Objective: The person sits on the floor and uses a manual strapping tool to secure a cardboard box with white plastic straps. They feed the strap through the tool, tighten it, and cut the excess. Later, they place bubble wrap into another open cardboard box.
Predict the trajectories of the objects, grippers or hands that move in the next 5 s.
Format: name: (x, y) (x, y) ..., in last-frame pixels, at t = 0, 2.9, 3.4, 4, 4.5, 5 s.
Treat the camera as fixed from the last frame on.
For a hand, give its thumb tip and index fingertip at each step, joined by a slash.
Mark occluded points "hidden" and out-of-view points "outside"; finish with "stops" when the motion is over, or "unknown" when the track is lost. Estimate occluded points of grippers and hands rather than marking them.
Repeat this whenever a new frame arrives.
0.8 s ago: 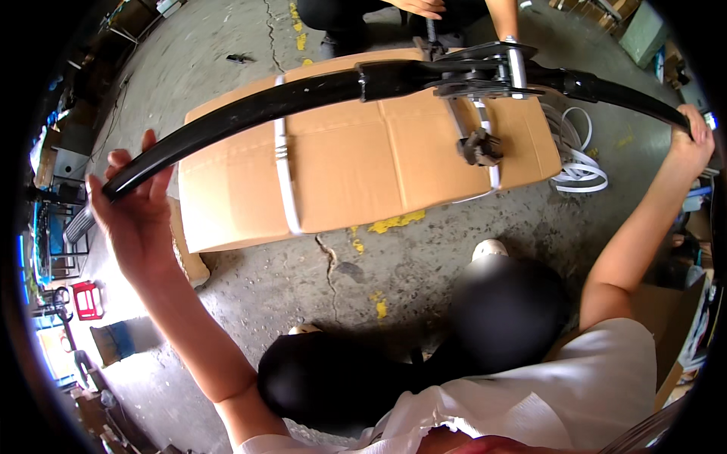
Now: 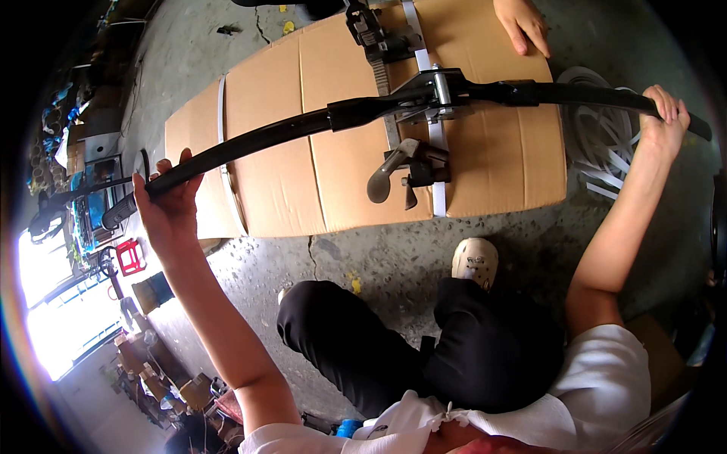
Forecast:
black long-handled strap crimper: (434, 94) (399, 100) (431, 98) outside (136, 375) (131, 292)

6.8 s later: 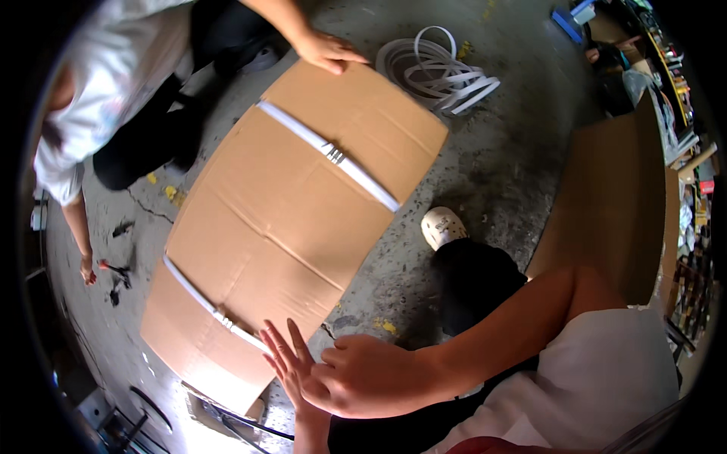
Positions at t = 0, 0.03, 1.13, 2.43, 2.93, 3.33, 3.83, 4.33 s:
coil of white plastic strapping: (435, 73) (435, 73) (432, 74) (455, 269) (414, 331) (403, 352) (408, 350) (408, 350)
left hand: (318, 352)/(287, 322) (322, 342)/(292, 310) (389, 219)/(331, 148) (465, 330)/(467, 298) outside outside outside unknown
right hand: (333, 392)/(334, 384) (329, 383)/(331, 374) (400, 89)/(412, 72) (446, 321)/(442, 312) (430, 364)/(431, 363) (420, 385)/(423, 384) (500, 410)/(497, 408) (535, 424)/(531, 420)

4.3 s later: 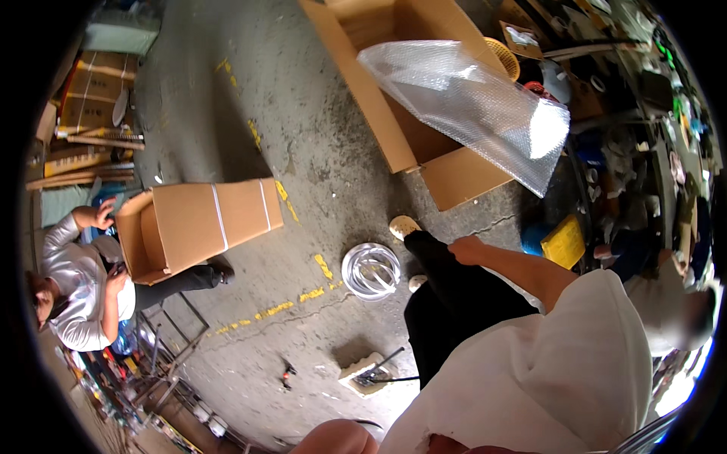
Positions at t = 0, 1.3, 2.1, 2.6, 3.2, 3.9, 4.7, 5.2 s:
sheet of bubble wrap: (471, 104) (479, 104) (684, 107) hidden (380, 11) (461, 8) outside outside
left hand: outside/(261, 433) (486, 230)/(473, 214) (509, 47)/outside (575, 38)/(571, 14) unknown
right hand: (457, 255)/(455, 253) (538, 164)/(537, 166) unknown

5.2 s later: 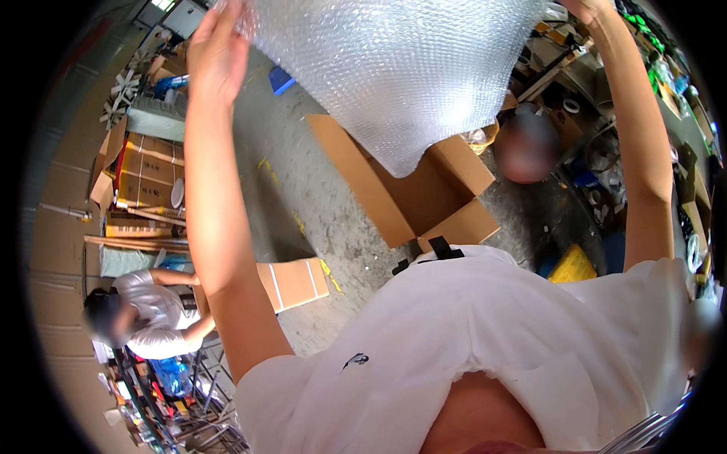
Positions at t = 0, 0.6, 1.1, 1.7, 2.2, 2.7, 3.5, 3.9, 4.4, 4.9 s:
sheet of bubble wrap: (398, 62) (425, 100) (436, 85) (437, 107) (447, 160) (469, 152) (467, 139) (469, 157) (447, 189) (471, 186)
left hand: (245, 11)/(249, 3) (284, 36)/(292, 28) (307, 52)/(323, 40) (423, 60)/(416, 32) (398, 207)/(358, 168) (388, 238)/(375, 213) (461, 186)/(459, 171) (468, 192)/(467, 175) (465, 208)/(453, 182) (429, 234)/(426, 213)
right hand: outside outside (571, 23)/(560, 15) (534, 52)/outside (576, 52)/(561, 27) (640, 24)/(621, 1) (534, 135)/(490, 99) (529, 142)/(509, 128) (554, 132)/(550, 118) (573, 97)/(561, 84)

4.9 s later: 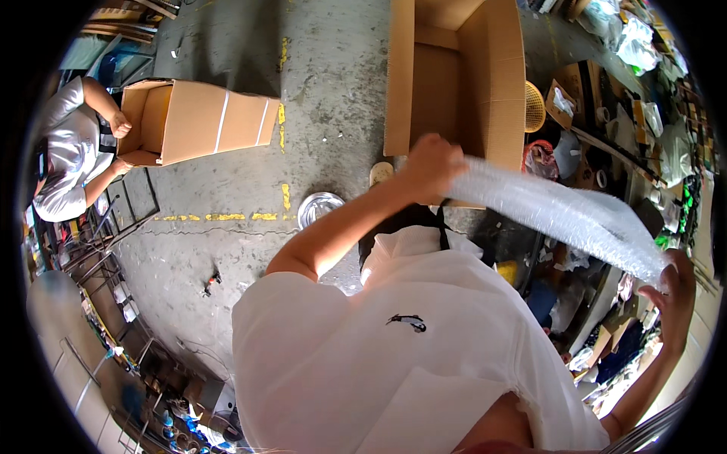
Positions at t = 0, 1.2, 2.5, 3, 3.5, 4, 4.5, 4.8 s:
sheet of bubble wrap: (545, 213) (527, 171) (654, 271) (621, 269) (568, 176) (498, 123) (471, 128) (451, 154)
left hand: (451, 192)/(465, 171) (388, 110)/(413, 77) (574, 178)/(596, 155) (557, 134)/(570, 130) outside outside (495, 86)/(507, 65) (448, 129)/(449, 112)
right hand: (661, 277)/(666, 261) (637, 253)/(635, 243) unknown

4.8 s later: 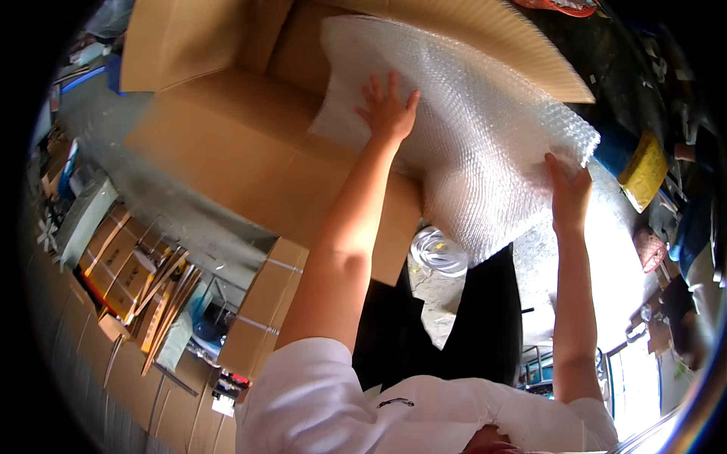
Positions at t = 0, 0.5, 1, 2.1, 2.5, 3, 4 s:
sheet of bubble wrap: (460, 136) (500, 153) (497, 151) (478, 155) (472, 137) (450, 126) (553, 215)
left hand: (418, 94)/(391, 72) (438, 118)/(422, 97) (444, 124)/(429, 113) (428, 118)/(420, 107) (461, 136)/(451, 133) (454, 161)/(445, 152) (619, 384)/(646, 367)
right hand: (550, 156)/(560, 153) (566, 163)/(613, 145) (435, 83)/(433, 69) (446, 82)/(452, 67) (434, 101)/(441, 95) (450, 111)/(454, 98) (497, 186)/(489, 168)

